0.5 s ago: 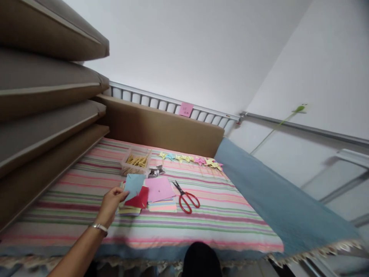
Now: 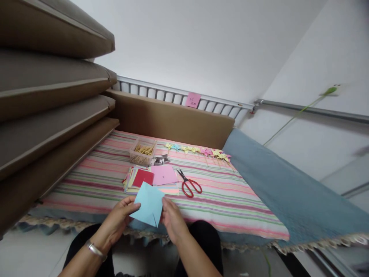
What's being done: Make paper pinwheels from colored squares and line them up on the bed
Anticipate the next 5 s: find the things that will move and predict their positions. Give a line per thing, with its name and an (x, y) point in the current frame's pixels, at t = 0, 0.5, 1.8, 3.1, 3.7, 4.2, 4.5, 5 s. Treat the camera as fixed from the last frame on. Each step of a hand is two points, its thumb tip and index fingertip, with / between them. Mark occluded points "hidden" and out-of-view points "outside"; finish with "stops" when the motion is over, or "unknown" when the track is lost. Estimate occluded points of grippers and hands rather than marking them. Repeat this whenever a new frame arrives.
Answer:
light blue paper square: (148, 204) (162, 211) (173, 184) (145, 231) (157, 238) (156, 236) (158, 233) (158, 233)
red-handled scissors: (188, 183) (188, 183) (202, 198) outside outside outside outside outside
left hand: (141, 202)/(140, 201) (162, 215)/(161, 208) (173, 183)/(170, 183) (149, 226)/(146, 218) (161, 234)/(160, 223) (160, 232)/(159, 222) (161, 229)/(160, 220) (161, 229)/(162, 220)
right hand: (164, 198)/(158, 197) (169, 206)/(166, 207) (207, 200)/(205, 192) outside outside outside outside outside

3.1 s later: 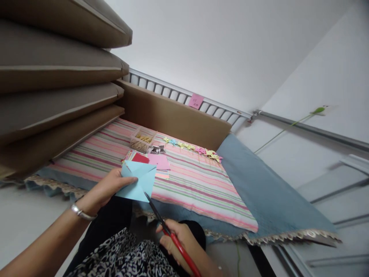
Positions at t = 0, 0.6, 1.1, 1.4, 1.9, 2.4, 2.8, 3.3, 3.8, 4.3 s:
light blue paper square: (138, 181) (145, 186) (145, 185) (146, 185) (147, 185) (143, 173) (159, 184) (154, 176) (154, 177) (156, 178)
red-handled scissors: (168, 232) (174, 233) (173, 232) (174, 231) (175, 231) (183, 230) (180, 199) (183, 222) (172, 233) (173, 230)
left hand: (141, 179)/(140, 176) (149, 184)/(149, 181) (148, 184)/(149, 181) (149, 183)/(150, 181) (150, 183)/(151, 181) (146, 172)/(146, 168) (161, 183)/(160, 176) (155, 177)/(151, 172) (155, 177)/(152, 173) (157, 178)/(154, 174)
right hand: (158, 237)/(157, 234) (163, 237)/(160, 233) (162, 237)/(160, 232) (163, 235)/(160, 231) (163, 235)/(161, 233) (173, 236)/(170, 217) (168, 194)/(175, 183) (175, 212)/(168, 204) (163, 228)/(157, 230) (163, 224)/(159, 228)

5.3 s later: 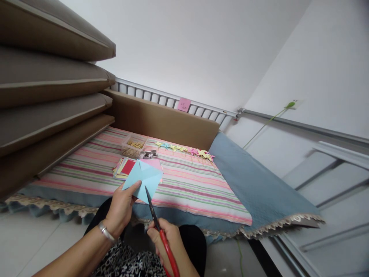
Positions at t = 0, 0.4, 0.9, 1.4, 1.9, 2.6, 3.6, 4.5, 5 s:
light blue paper square: (143, 181) (135, 175) (151, 186) (148, 190) (142, 180) (144, 182) (144, 181) (151, 190) (156, 198)
red-handled scissors: (160, 229) (165, 232) (170, 200) (177, 190) (158, 231) (161, 232) (161, 232) (168, 205) (177, 198)
left hand: (143, 181)/(141, 179) (136, 177)/(134, 173) (148, 186)/(149, 183) (148, 186)/(148, 181) (143, 179)/(141, 174) (146, 181)/(143, 176) (145, 182)/(142, 177) (151, 190)/(150, 187) (157, 194)/(159, 191)
right hand: (146, 228)/(146, 231) (155, 237)/(155, 220) (159, 197)/(164, 185) (166, 191)/(168, 181) (156, 226)/(146, 231) (151, 226)/(147, 225) (147, 228)/(147, 225) (158, 201)/(165, 187) (168, 203)/(168, 183)

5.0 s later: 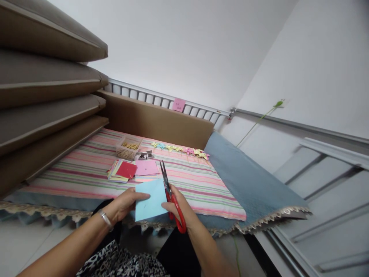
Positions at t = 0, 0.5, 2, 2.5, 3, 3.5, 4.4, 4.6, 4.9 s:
light blue paper square: (150, 199) (142, 185) (144, 185) (139, 182) (148, 190) (152, 197) (143, 185) stops
red-handled scissors: (171, 198) (154, 231) (159, 234) (158, 232) (164, 207) (172, 199) (158, 234) stops
left hand: (151, 195)/(154, 192) (143, 185)/(141, 183) (145, 186)/(142, 183) (140, 183)/(137, 181) (150, 192)/(151, 188) (150, 193)/(153, 191) (146, 185)/(144, 184) stops
right hand: (162, 203)/(162, 183) (152, 220)/(142, 226) (146, 229)/(145, 235) (150, 242)/(149, 230) (155, 201)/(162, 189) (161, 203)/(163, 186) (150, 230)/(145, 230) stops

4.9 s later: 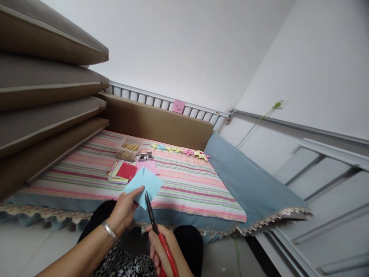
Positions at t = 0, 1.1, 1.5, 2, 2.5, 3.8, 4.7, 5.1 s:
light blue paper square: (144, 186) (124, 181) (126, 184) (134, 186) (144, 199) (148, 208) (142, 194) (143, 190)
red-handled scissors: (159, 235) (158, 230) (167, 186) (164, 182) stops
left hand: (146, 187)/(145, 183) (127, 182)/(126, 177) (128, 183)/(127, 180) (135, 182)/(136, 178) (143, 197)/(146, 192) (146, 203)/(145, 206) (142, 193)/(145, 186) (141, 191)/(145, 186)
right hand: (150, 228)/(144, 230) (155, 227)/(151, 217) (166, 186)/(165, 179) (153, 178)/(150, 180) (150, 183)/(149, 183) (155, 196)/(153, 196) (158, 202)/(147, 198) (158, 199)/(155, 199)

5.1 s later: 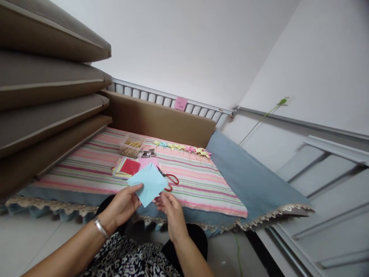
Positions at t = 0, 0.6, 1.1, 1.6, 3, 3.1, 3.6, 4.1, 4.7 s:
light blue paper square: (148, 184) (147, 184) (140, 184) (145, 188) (148, 195) (148, 195) (145, 198) (149, 199) (143, 195)
left hand: (146, 185)/(149, 180) (149, 189)/(150, 189) (139, 187)/(140, 181) (144, 189)/(145, 184) (149, 193)/(149, 192) (150, 195)/(150, 192) (147, 197)/(146, 192) (149, 199)/(150, 197) (143, 194)/(143, 194)
right hand: (162, 193)/(159, 193) (153, 191)/(150, 193) (153, 209)/(147, 200) (153, 207)/(146, 200) (151, 196)/(152, 199) (151, 196)/(152, 198) (154, 196)/(158, 183) (149, 198)/(155, 182) (159, 214)/(152, 200)

